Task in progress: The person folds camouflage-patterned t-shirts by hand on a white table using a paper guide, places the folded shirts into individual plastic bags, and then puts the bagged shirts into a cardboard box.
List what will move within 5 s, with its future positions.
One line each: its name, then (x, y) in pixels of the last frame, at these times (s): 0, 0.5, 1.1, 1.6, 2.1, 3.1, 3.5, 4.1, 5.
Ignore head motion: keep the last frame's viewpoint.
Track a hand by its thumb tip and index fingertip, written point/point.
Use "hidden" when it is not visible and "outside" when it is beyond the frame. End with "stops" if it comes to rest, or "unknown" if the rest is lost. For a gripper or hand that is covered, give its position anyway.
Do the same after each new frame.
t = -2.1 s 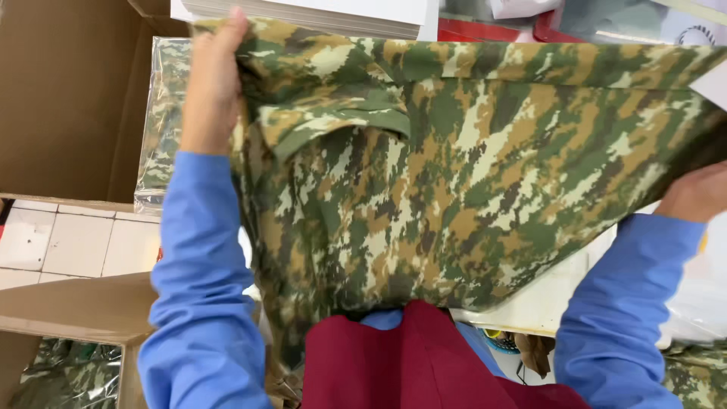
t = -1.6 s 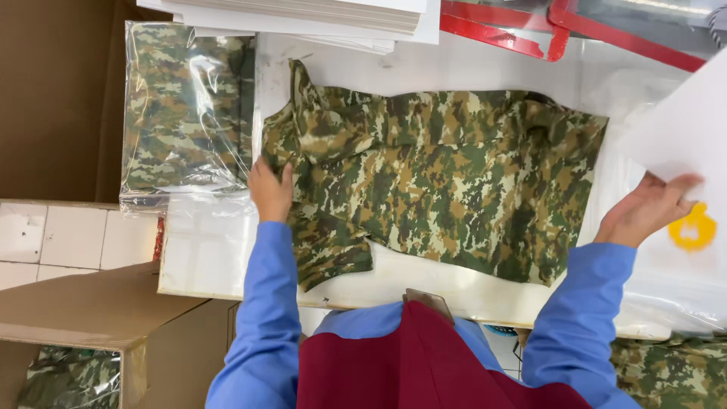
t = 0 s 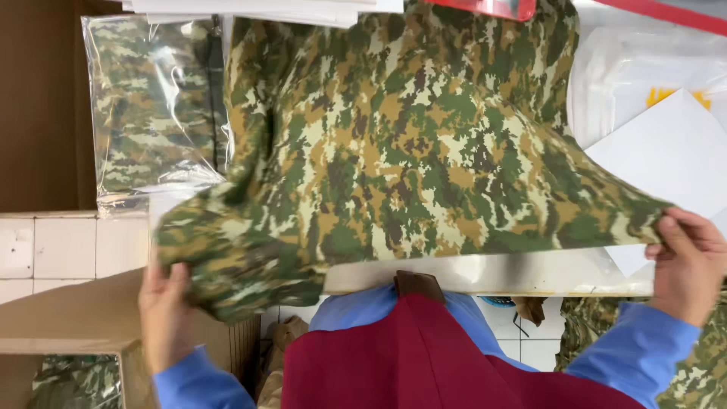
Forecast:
camouflage t-shirt: (403, 159) (402, 151) (384, 193) (373, 172) (373, 172) (373, 172) (373, 172) (398, 157) (464, 133)
white paper guide sheet: (665, 170) (665, 170) (639, 187) (655, 232) (534, 206) (323, 161) (324, 158) (361, 119) (361, 119)
left hand: (181, 273)/(166, 240) (253, 263)/(257, 248) (231, 194)/(217, 185) (208, 192)/(148, 187) (308, 210)/(260, 176) (270, 236)/(238, 221) (264, 261)/(231, 260) (288, 297)/(280, 302) (315, 144)/(297, 138)
right hand: (664, 229)/(672, 221) (578, 241)/(579, 231) (651, 237)/(686, 280) (684, 290)/(697, 289) unknown

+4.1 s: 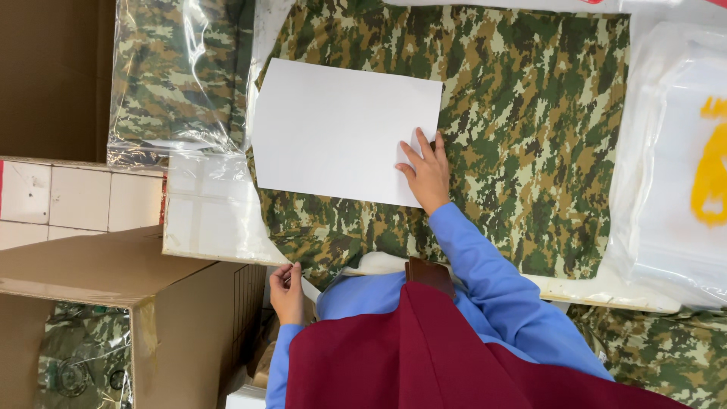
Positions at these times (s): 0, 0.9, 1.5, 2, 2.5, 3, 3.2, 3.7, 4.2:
camouflage t-shirt: (454, 142) (520, 122) (526, 109) (543, 16) (503, 115) (446, 184) (447, 187) (497, 202) (507, 192)
left hand: (300, 271)/(291, 275) (343, 118)/(325, 110) (319, 109)/(312, 108) (307, 73)/(287, 48) (301, 54)/(307, 53) (292, 205)/(291, 187) (311, 199)/(312, 184) (346, 198)/(332, 182) (352, 183)/(342, 183)
right hand: (399, 170)/(403, 150) (447, 231)/(453, 189) (608, 147)/(625, 133) (600, 110)/(604, 83) (611, 101)/(621, 90) (585, 189)/(613, 187) (606, 181)/(616, 176) (479, 125)/(491, 118) (352, 191)/(356, 167)

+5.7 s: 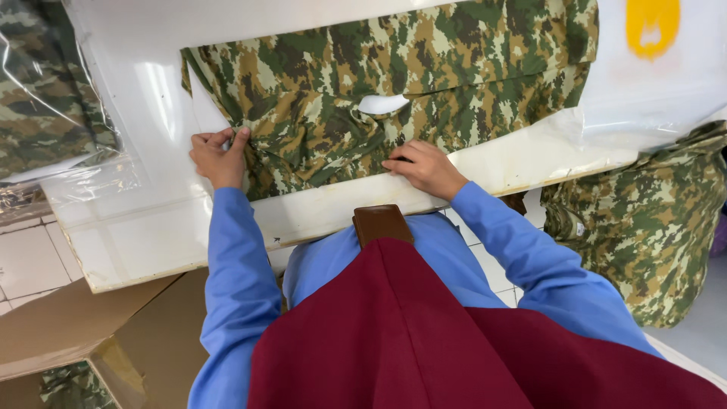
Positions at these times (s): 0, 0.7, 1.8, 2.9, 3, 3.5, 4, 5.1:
camouflage t-shirt: (398, 102) (393, 80) (399, 81) (341, 97) (292, 96) (286, 61) (319, 6) (321, 64)
clear plastic bag with yellow emblem: (653, 45) (653, 45) (653, 45) (653, 45) (653, 45) (653, 45) (653, 45) (346, 62)
left hand: (250, 128)/(227, 140) (234, 130)/(227, 136) (231, 137)/(229, 144) (195, 136)/(186, 138) (190, 140)/(178, 139) (274, 211)/(275, 193) (288, 114)/(254, 107) (284, 151)/(290, 145)
right hand: (389, 179)/(386, 173) (296, 128)/(281, 143) (234, 138)/(171, 132) (461, 62)/(487, 41) (355, 82)/(370, 47) (339, 127)/(341, 111) (529, 66)/(535, 44) (309, 145)/(297, 134)

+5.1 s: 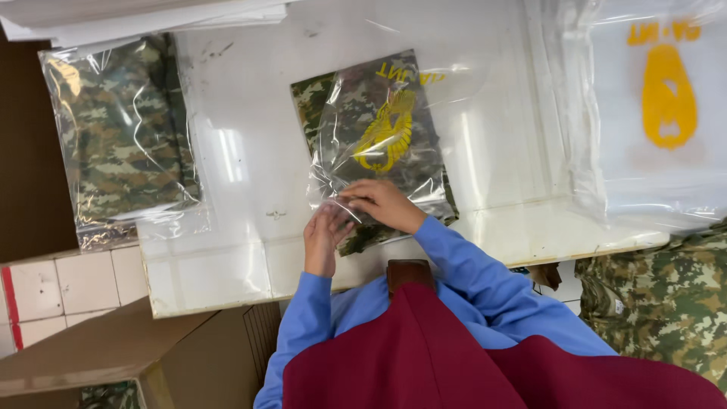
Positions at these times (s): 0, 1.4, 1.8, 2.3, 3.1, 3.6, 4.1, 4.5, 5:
camouflage t-shirt: (375, 150) (375, 150) (375, 150) (375, 150) (375, 150) (378, 169) (371, 179) (371, 179) (375, 186)
clear plastic bag with yellow emblem: (386, 136) (374, 133) (369, 113) (337, 94) (352, 77) (296, 109) (330, 86) (353, 75) (376, 161)
left hand: (330, 211)/(335, 205) (314, 229)/(290, 204) (296, 209)/(294, 183) (304, 179)/(305, 177) (302, 134)/(296, 128) (350, 149)/(348, 107) (411, 83)/(409, 83) (315, 141)/(314, 114) (336, 267)/(343, 245)
right hand: (351, 207)/(342, 198) (384, 205)/(367, 188) (428, 150)/(423, 128) (405, 112)/(411, 91) (402, 62)/(410, 52) (416, 103)/(426, 90) (406, 114)/(415, 96) (424, 113)/(424, 118) (459, 224)/(462, 236)

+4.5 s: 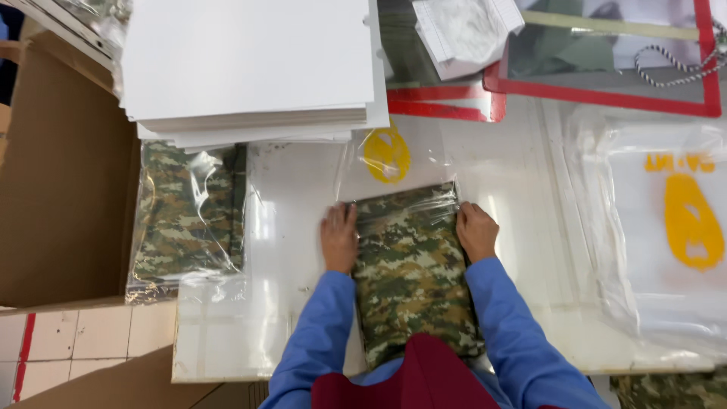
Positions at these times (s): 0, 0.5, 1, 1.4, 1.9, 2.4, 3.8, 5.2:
camouflage t-shirt: (411, 270) (412, 279) (416, 288) (388, 307) outside (52, 275) hidden hidden
clear plastic bag with yellow emblem: (395, 170) (407, 250) (414, 268) (387, 275) outside (94, 242) hidden hidden
camouflage t-shirt: (676, 392) (676, 392) (676, 392) (676, 392) (676, 392) (676, 392) (676, 392) outside
left hand: (360, 230)/(364, 209) (364, 353)/(374, 332) (372, 361)/(376, 340) (325, 365)/(338, 339) outside outside (347, 403)/(339, 382) outside
right hand: (462, 216)/(461, 220) (492, 325)/(495, 338) (478, 351)/(475, 321) (484, 304)/(466, 286) (440, 324)/(430, 323) (200, 265)/(163, 263) (422, 408)/(415, 393) outside

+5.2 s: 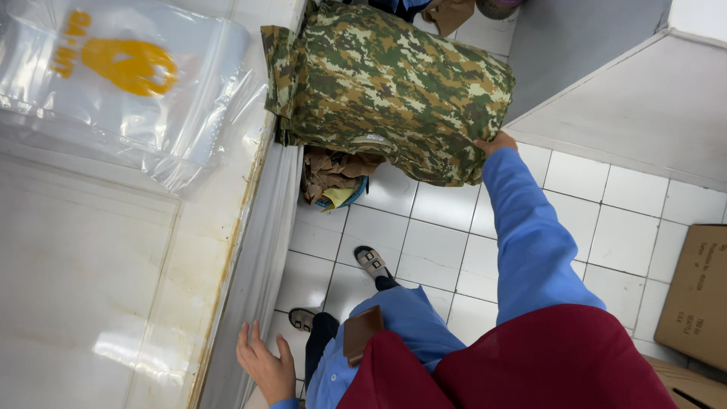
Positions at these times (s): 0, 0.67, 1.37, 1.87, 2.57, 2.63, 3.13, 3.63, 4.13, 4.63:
camouflage t-shirt: (392, 97) (390, 109) outside outside (9, 376) (1, 375) outside outside outside outside
left hand: (276, 343)/(257, 330) (351, 273)/(333, 243) outside outside outside outside outside outside outside outside
right hand: (469, 144)/(492, 144) (479, 111)/(482, 124) (312, 255)/(287, 262) outside (152, 254)/(139, 255) (144, 251)/(136, 257) (7, 247)/outside (145, 105)/(138, 109) (110, 259)/(76, 239) (150, 258)/(129, 238)

